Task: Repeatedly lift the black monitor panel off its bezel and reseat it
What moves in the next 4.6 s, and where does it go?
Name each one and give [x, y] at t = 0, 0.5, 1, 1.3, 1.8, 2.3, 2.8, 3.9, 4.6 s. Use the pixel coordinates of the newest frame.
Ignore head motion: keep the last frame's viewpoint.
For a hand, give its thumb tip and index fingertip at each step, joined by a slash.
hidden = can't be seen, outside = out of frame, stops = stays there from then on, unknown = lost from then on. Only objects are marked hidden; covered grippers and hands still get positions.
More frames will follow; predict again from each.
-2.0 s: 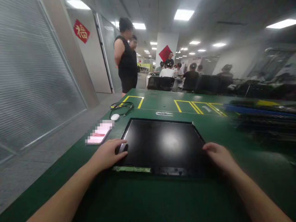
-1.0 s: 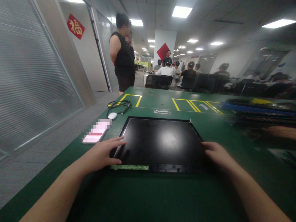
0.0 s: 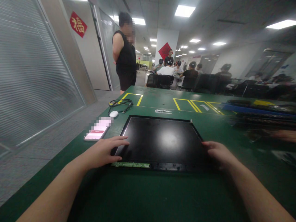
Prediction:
left hand: [119, 158]/[130, 144] [118, 157]/[129, 143] [112, 157]/[127, 142] [111, 159]/[129, 143] [110, 157]/[128, 143] [118, 144]/[119, 136] [120, 141]/[123, 138] [126, 135]/[118, 126] [121, 133]/[124, 135]
right hand: [208, 154]/[200, 144] [208, 154]/[200, 143] [210, 152]/[201, 144] [210, 152]/[201, 145] [210, 155]/[200, 146] [207, 151]/[200, 145] [206, 150]/[199, 145] [203, 148]/[199, 145] [203, 148]/[199, 145]

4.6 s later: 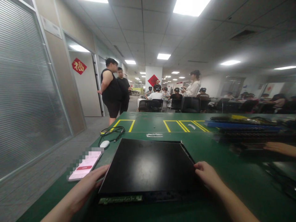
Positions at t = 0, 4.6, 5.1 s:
left hand: [112, 166]/[114, 168] [117, 185]/[122, 178] [118, 186]/[121, 175]

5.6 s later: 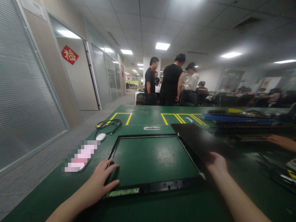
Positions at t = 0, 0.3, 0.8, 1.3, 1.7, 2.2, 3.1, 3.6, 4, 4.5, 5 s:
black monitor panel: [206, 141] [206, 140] [196, 136] [171, 146] [157, 149] [144, 153] [145, 151] [148, 151] stops
left hand: [116, 179]/[119, 166] [116, 179]/[119, 167] [116, 172]/[119, 163] [99, 151]/[112, 149] [101, 159]/[106, 145] [91, 158]/[96, 142] [101, 157]/[106, 143] [105, 158]/[112, 145] [106, 159]/[110, 145] [108, 161]/[111, 146] [108, 161]/[113, 149]
right hand: [208, 153]/[212, 152] [209, 153]/[212, 151] [210, 148]/[214, 146] [209, 150]/[211, 148] [198, 152]/[196, 150] unknown

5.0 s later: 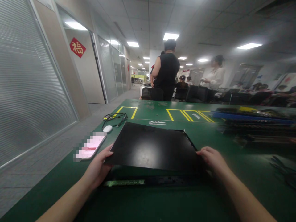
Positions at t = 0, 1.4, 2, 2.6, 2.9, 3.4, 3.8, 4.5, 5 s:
left hand: [115, 152]/[119, 140] [118, 153]/[119, 142] [120, 153]/[118, 146] [122, 157]/[120, 150] [121, 158]/[121, 151] stops

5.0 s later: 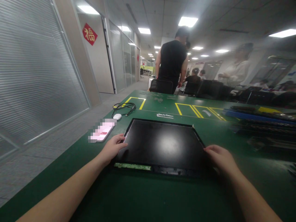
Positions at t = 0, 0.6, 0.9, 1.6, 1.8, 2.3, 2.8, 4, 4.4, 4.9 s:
left hand: [128, 143]/[128, 140] [129, 154]/[131, 141] [123, 160]/[131, 144] [123, 159]/[135, 150] [124, 159]/[135, 150] [126, 156]/[133, 147] [122, 147]/[127, 143] [120, 147]/[126, 145] [119, 147]/[126, 141] [124, 140]/[126, 133]
right hand: [206, 149]/[205, 151] [206, 150]/[205, 152] [206, 150]/[205, 151] [206, 150]/[205, 151] [206, 150]/[205, 152] [206, 149]/[205, 151] [207, 152]/[203, 148] [207, 157]/[202, 148] [205, 154]/[202, 149] [206, 152]/[203, 149]

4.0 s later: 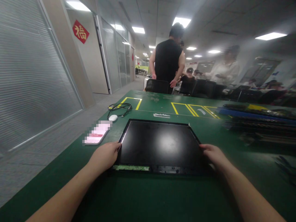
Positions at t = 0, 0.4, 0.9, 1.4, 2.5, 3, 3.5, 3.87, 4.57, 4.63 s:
left hand: [117, 149]/[123, 146] [116, 149]/[123, 143] [121, 142]/[122, 134] [120, 141]/[120, 134] [125, 146]/[122, 133] [127, 146]/[125, 135] [126, 145]/[125, 135] [127, 143]/[125, 133] [127, 142]/[124, 131] [128, 143]/[125, 130]

